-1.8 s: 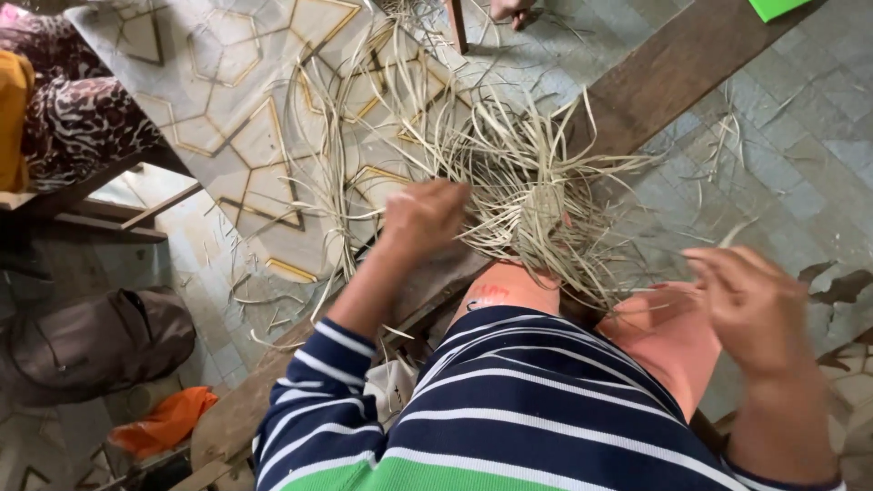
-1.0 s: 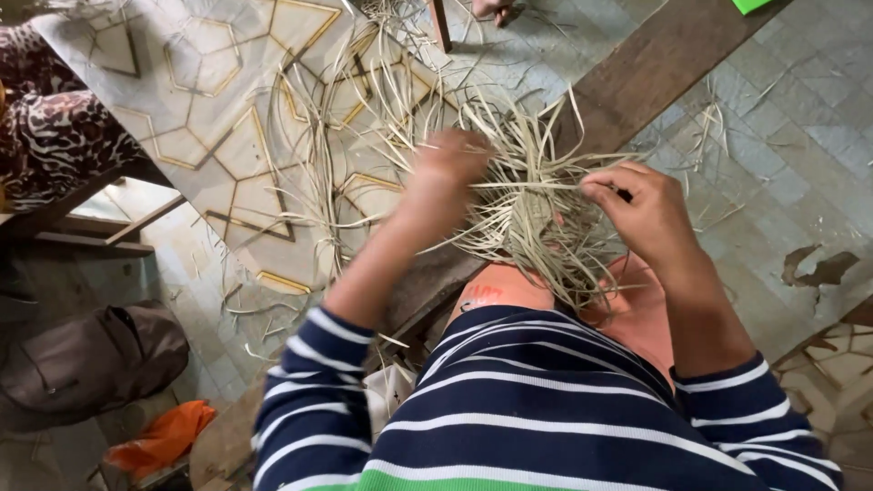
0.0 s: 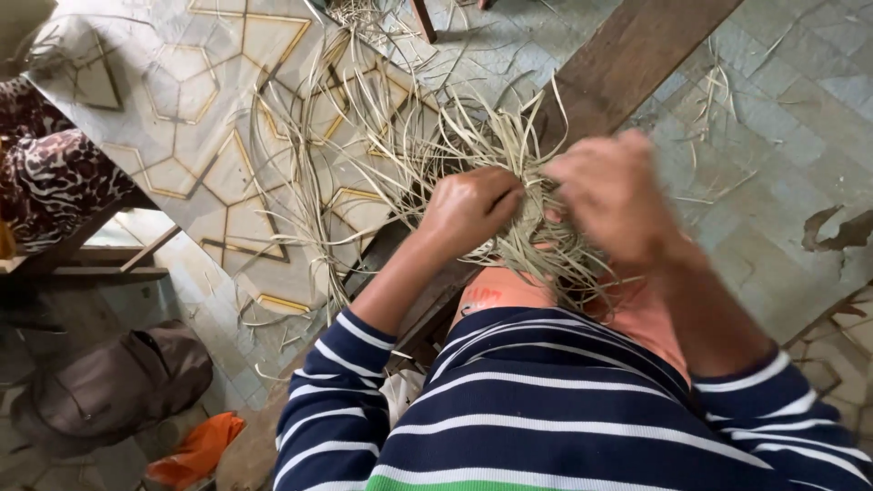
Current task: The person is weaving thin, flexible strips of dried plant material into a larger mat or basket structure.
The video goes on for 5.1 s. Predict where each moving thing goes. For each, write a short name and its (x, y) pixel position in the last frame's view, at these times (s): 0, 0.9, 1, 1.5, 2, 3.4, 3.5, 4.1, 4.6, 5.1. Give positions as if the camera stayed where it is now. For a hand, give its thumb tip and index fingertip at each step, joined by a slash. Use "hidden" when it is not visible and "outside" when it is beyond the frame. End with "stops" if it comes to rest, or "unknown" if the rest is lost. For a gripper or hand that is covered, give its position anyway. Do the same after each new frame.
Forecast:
partly woven straw piece with loose ends: (532, 207) (518, 222) (520, 224) (518, 213) (519, 214) (517, 215) (517, 214) (526, 218) (530, 237) (524, 248)
left hand: (511, 185)/(515, 204) (486, 193)/(503, 164) (515, 199)/(519, 185) (231, 141)/(244, 134) (470, 179)/(470, 164) (504, 195)/(503, 185) (506, 192)/(505, 183) (508, 211)/(505, 209) (516, 225)/(517, 214) (519, 223)/(519, 218)
right hand: (564, 188)/(555, 172) (547, 204)/(545, 206) (545, 212)/(543, 215) (678, 244)/(663, 267) (555, 188)/(559, 183) (525, 193)/(525, 184) (525, 192)/(525, 183) (541, 191)/(544, 183) (512, 211)/(518, 201) (526, 243)/(526, 240)

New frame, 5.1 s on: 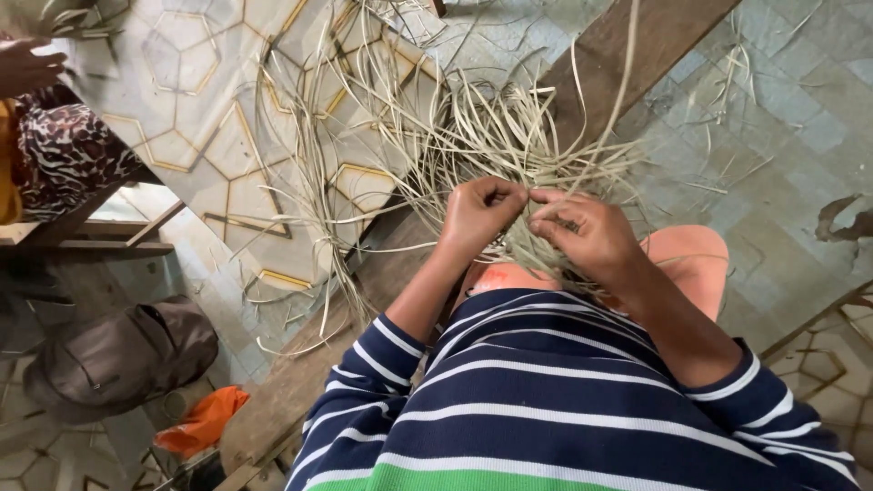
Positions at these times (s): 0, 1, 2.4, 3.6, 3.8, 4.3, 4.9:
partly woven straw piece with loose ends: (529, 226) (524, 237) (539, 241) (540, 236) (541, 233) stops
left hand: (524, 201)/(524, 196) (512, 216)/(517, 208) (530, 223)/(527, 216) (525, 226)/(516, 225) (521, 225)/(511, 226) (527, 246)/(514, 235) (533, 230)/(523, 238)
right hand: (531, 221)/(531, 218) (533, 233)/(530, 228) (531, 212)/(538, 205) (553, 197)/(555, 196) (540, 218)/(554, 207) (516, 198)/(532, 190) (523, 198)/(539, 199)

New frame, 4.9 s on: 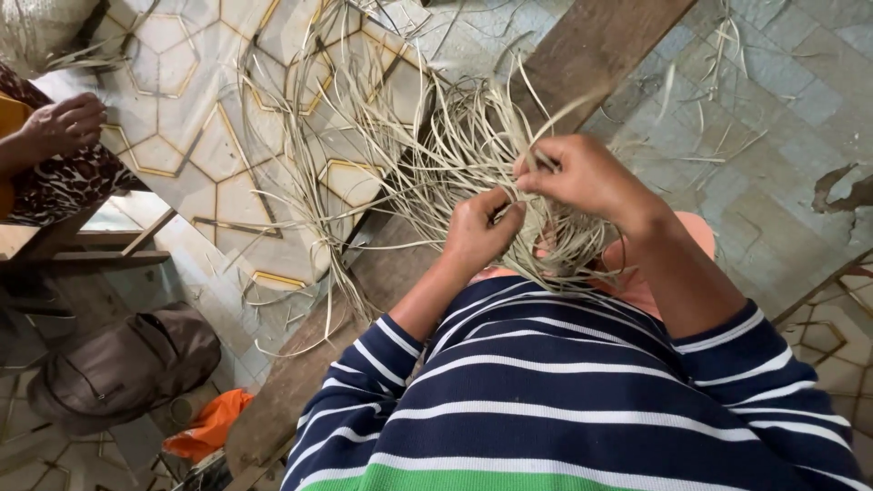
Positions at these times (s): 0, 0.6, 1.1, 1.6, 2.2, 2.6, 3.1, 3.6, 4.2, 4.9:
partly woven straw piece with loose ends: (537, 215) (532, 226) (525, 224) (530, 212) (526, 220) (529, 212) (521, 216) (522, 219) (533, 209) (532, 186)
left hand: (523, 215)/(514, 223) (525, 206)/(522, 209) (517, 205)/(508, 202) (517, 198)/(501, 207) (524, 200)/(516, 200) (508, 201)/(520, 182) (484, 137)/(490, 150) (355, 85)/(351, 86) (528, 212)/(524, 195) (389, 213)/(392, 206)
right hand: (509, 182)/(526, 182) (529, 226)/(532, 213) (527, 220)/(529, 214) (541, 195)/(555, 185) (543, 232)/(544, 225) (664, 162)/(728, 116) (542, 275)/(539, 272) (529, 263)/(537, 273) (527, 253)/(540, 255) (561, 202)/(566, 188)

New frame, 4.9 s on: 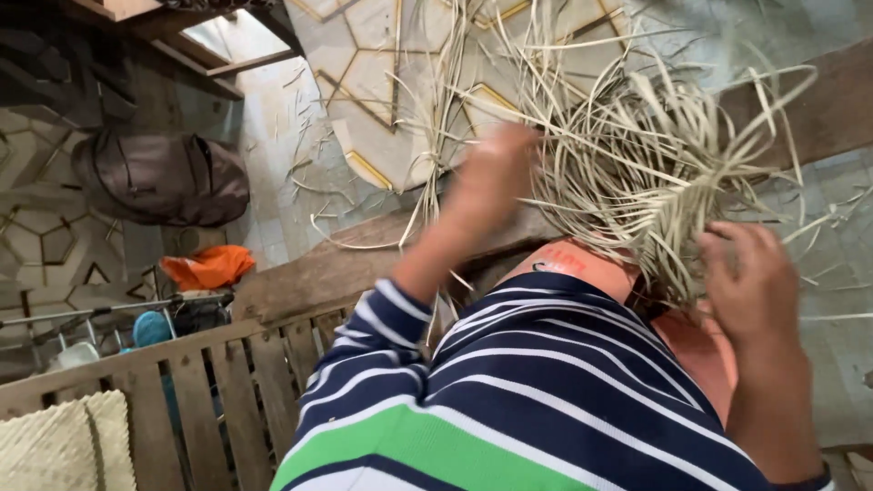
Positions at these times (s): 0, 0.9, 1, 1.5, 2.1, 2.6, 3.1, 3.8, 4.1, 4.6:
partly woven straw piece with loose ends: (671, 207) (704, 212) stops
bundle of loose dried strips: (436, 143) (474, 126) (479, 126) (499, 128) (487, 129) (473, 132) (428, 125) (452, 123) stops
single dried strip: hidden hidden hidden hidden hidden hidden (781, 263) (703, 296) (718, 319) (707, 301)
left hand: (522, 159)/(529, 154) (472, 82)/(474, 97) (474, 81)/(477, 95) (481, 92)/(491, 106) (476, 97)/(472, 106) (471, 103)/(462, 111) (428, 94)/(420, 99) (682, 298)/(717, 294) (661, 300)/(669, 304) (685, 294)/(684, 294)
right hand: (705, 236)/(711, 227) (663, 263)/(665, 250) (646, 268)/(646, 254) (594, 253)/(599, 224) (622, 253)/(625, 244) (639, 244)/(635, 237) outside (692, 317)/(699, 319) (723, 340)/(754, 344) (713, 318)/(719, 298)

